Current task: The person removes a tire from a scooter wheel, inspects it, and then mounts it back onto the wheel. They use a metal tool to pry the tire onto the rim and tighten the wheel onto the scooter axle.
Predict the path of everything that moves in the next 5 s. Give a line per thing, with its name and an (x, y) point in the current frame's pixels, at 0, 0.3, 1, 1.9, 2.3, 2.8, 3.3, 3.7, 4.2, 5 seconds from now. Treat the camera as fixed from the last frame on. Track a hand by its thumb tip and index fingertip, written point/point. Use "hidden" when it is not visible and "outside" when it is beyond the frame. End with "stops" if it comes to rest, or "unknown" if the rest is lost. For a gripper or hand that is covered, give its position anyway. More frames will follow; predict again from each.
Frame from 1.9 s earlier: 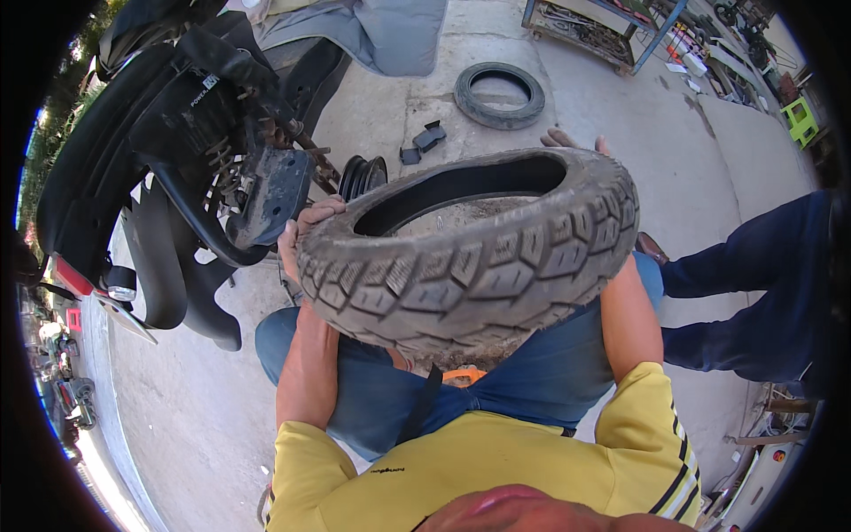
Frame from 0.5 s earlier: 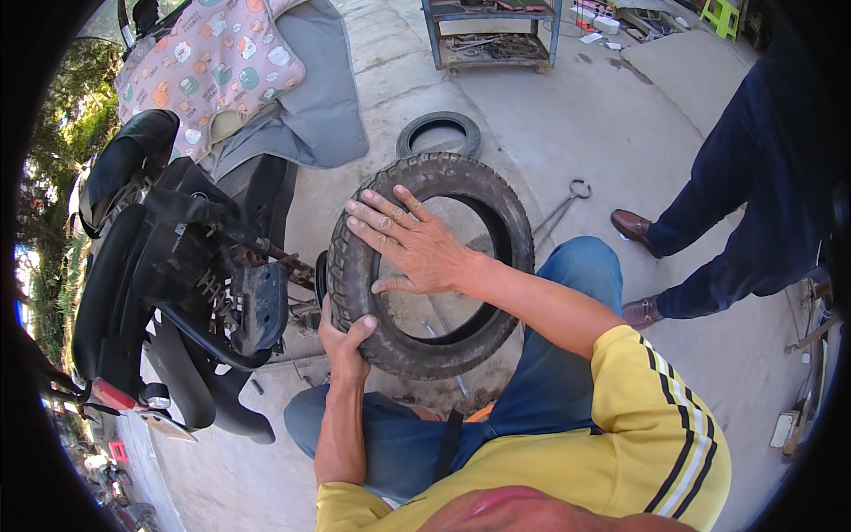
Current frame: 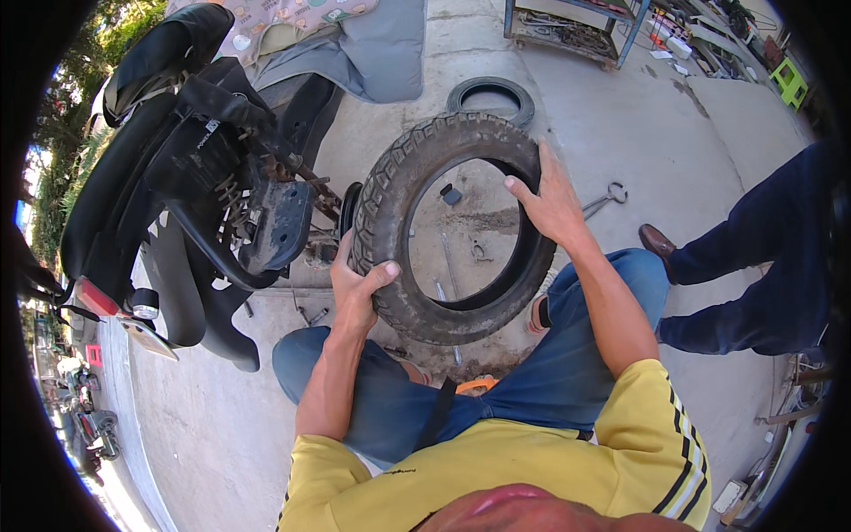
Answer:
knobby black scooter tire: (452, 229) (435, 218) (421, 227) (438, 247) (452, 241) (453, 241) (435, 258) (457, 286) (400, 274) (406, 276)
left hand: (394, 268)/(378, 225) (345, 270)/(352, 232) (316, 269)/(343, 243) (306, 279)/(353, 263) (314, 271)/(357, 248) (310, 267)/(358, 238) (294, 278)/(352, 258) (350, 274)/(382, 261) (297, 254)/(332, 238) (300, 253)/(333, 232)
right hand: (508, 181)/(547, 137) (551, 151)/(539, 155) (538, 149)/(524, 162) (559, 138)/(520, 168) (566, 136)/(526, 159) (571, 141)/(531, 161) (520, 179)/(519, 185) (491, 208)/(485, 177) (467, 231)/(480, 196) (477, 215)/(486, 194)

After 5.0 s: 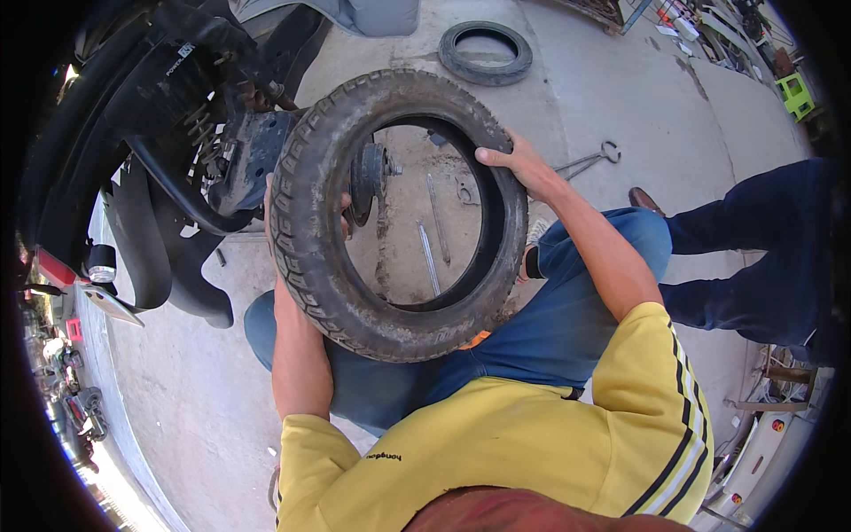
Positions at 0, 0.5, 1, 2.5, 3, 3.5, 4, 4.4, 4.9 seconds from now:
knobby black scooter tire: (398, 215) (459, 218) (413, 209) (457, 215) (458, 217) (457, 218) (461, 219) (470, 207) (443, 164)
left hand: (280, 188)/(319, 164) (427, 307)/(384, 247) (355, 279)/(348, 240) (328, 226)/(366, 229) (329, 227)/(369, 231) (332, 227)/(371, 232) (335, 226)/(375, 233) (357, 225)/(384, 223) (339, 232)/(331, 212)
right hand: (477, 155)/(484, 135) (509, 175)/(520, 116) (506, 133)/(518, 88) (551, 105)/(522, 126) (550, 107)/(523, 130) (552, 109)/(524, 129) (555, 114)/(529, 130) (550, 121)/(528, 114) (581, 109)/(548, 83)

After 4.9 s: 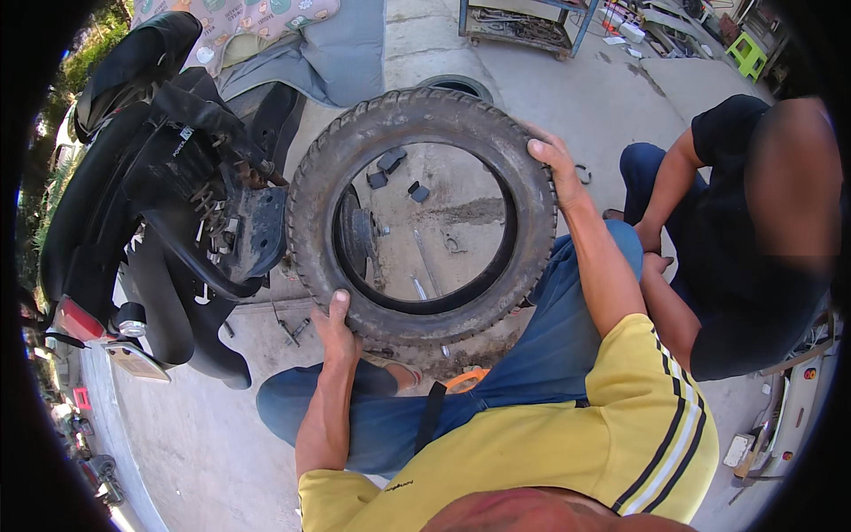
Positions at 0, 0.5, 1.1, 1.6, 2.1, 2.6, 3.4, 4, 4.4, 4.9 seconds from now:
knobby black scooter tire: (422, 217) (392, 229) (386, 230) (404, 220) (401, 224) (420, 226) (384, 255) (465, 261) (482, 259) (495, 270)
left hand: (339, 292)/(329, 276) (323, 318)/(300, 289) (322, 316)/(296, 287) (336, 295)/(306, 265) (337, 299)/(310, 271) (389, 320)/(319, 288) (346, 287)/(311, 288) (430, 350)/(421, 320) (432, 339)/(443, 335) (434, 353)/(409, 304)
right hand: (531, 142)/(500, 125) (505, 152)/(481, 128) (497, 156)/(478, 131) (519, 139)/(498, 135) (519, 138)/(497, 142) (524, 133)/(492, 131) (441, 164)/(429, 184) (541, 127)/(500, 127) (580, 125)/(530, 114) (559, 141)/(529, 155)

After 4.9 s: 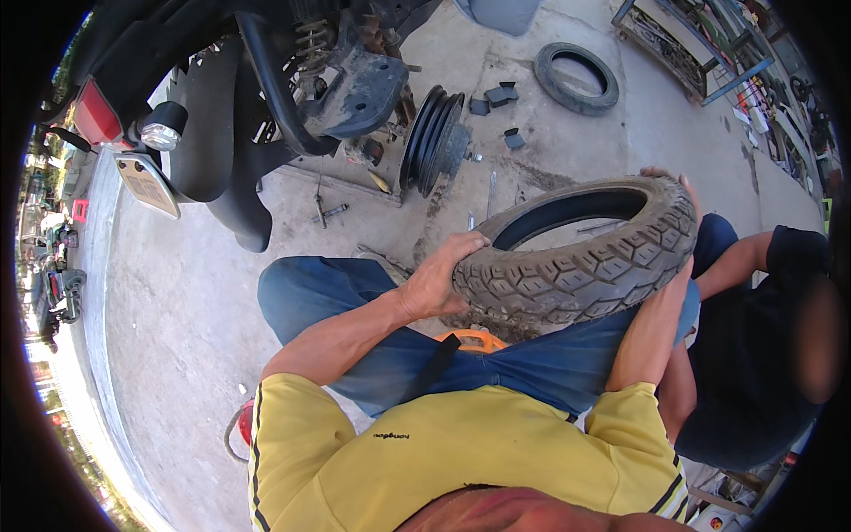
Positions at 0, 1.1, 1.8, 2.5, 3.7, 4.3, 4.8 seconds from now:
knobby black scooter tire: (574, 255) (496, 179) (439, 148) (469, 191) (371, 245) (329, 241) (353, 239)
shiny flat metal tire lever: (471, 223) (471, 223) (471, 223) (471, 223) (477, 241) (427, 174) (463, 172)
left hand: (471, 301)/(483, 243) (454, 219)/(415, 172) (441, 188)/(384, 152) (463, 213)/(444, 155) (317, 283)/(315, 241) (288, 274)/(267, 241) (331, 279)/(306, 235)
right hand: (682, 177)/(652, 172) (594, 140)/(565, 144) (490, 120)/(473, 123) (516, 189)/(502, 189) (467, 266)/(473, 266) (417, 182)/(402, 186) (451, 189)/(439, 197)

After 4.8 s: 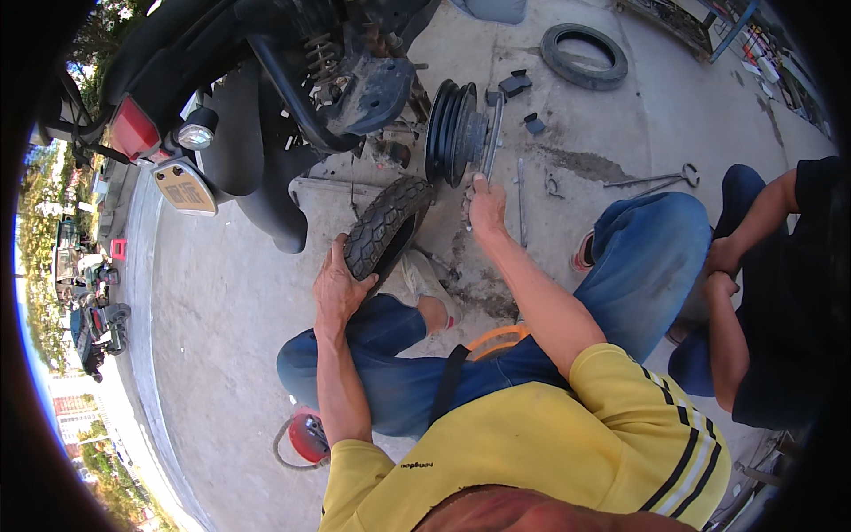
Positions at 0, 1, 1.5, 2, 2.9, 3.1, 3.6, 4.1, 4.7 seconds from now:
knobby black scooter tire: (388, 234) (475, 165) (458, 141) (440, 150) (445, 142) (437, 145) (438, 144) (468, 121) (470, 126)
shiny flat metal tire lever: (487, 157) (528, 180) stops
left hand: (370, 275)/(342, 234) (470, 168)/(416, 131) (472, 199)/(417, 157) (455, 171)/(389, 142) (466, 133)/(412, 108) (469, 126)/(414, 106) (457, 143)/(405, 122) (463, 112)/(417, 95) (468, 65)/(427, 69)
right hand: (478, 176)/(469, 186) (529, 139)/(522, 146) (500, 122)/(488, 130) (496, 152)/(481, 163) (489, 157)/(476, 164) (480, 166)/(471, 173) (470, 180)/(456, 192) (494, 196)/(503, 198) (522, 240)/(529, 234)

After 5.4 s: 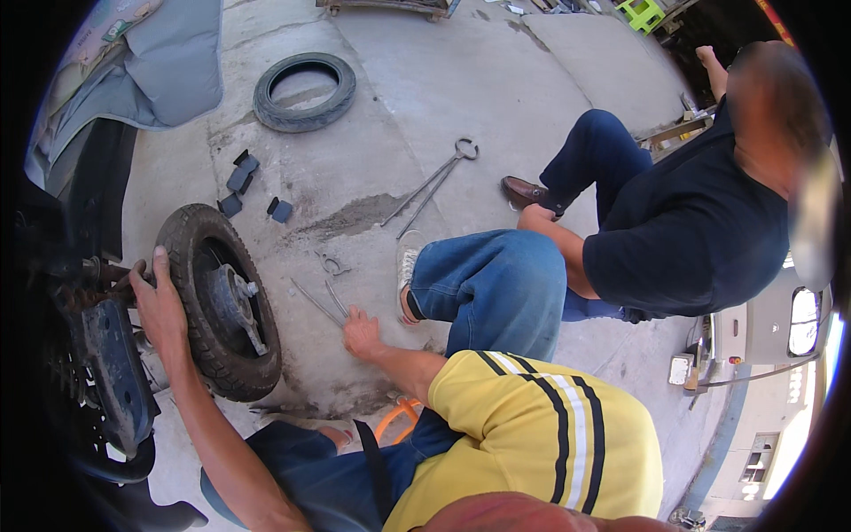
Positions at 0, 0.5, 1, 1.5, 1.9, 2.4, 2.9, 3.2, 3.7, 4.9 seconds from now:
shiny flat metal tire lever: (320, 305) (324, 322) (313, 368) (273, 360) (255, 357) (244, 374) (246, 359) (248, 351) (284, 325) (294, 350)
left hand: (158, 247)/(140, 259) (162, 235)/(143, 251) (196, 315)/(170, 321) (201, 320)/(175, 324) (195, 306)/(171, 313) (192, 311)/(170, 319) (192, 309)/(170, 318) (191, 312)/(170, 319) (197, 316)/(171, 321) (221, 331)/(170, 335)
right hand: (351, 335)/(352, 327) (340, 325)/(349, 326) (349, 326)/(355, 324) (315, 323)/(316, 319) (292, 316)/(292, 309) (301, 350)/(303, 351) (287, 327)/(287, 323) (285, 327)/(286, 321) (328, 315)/(336, 302) (341, 343)/(349, 335)

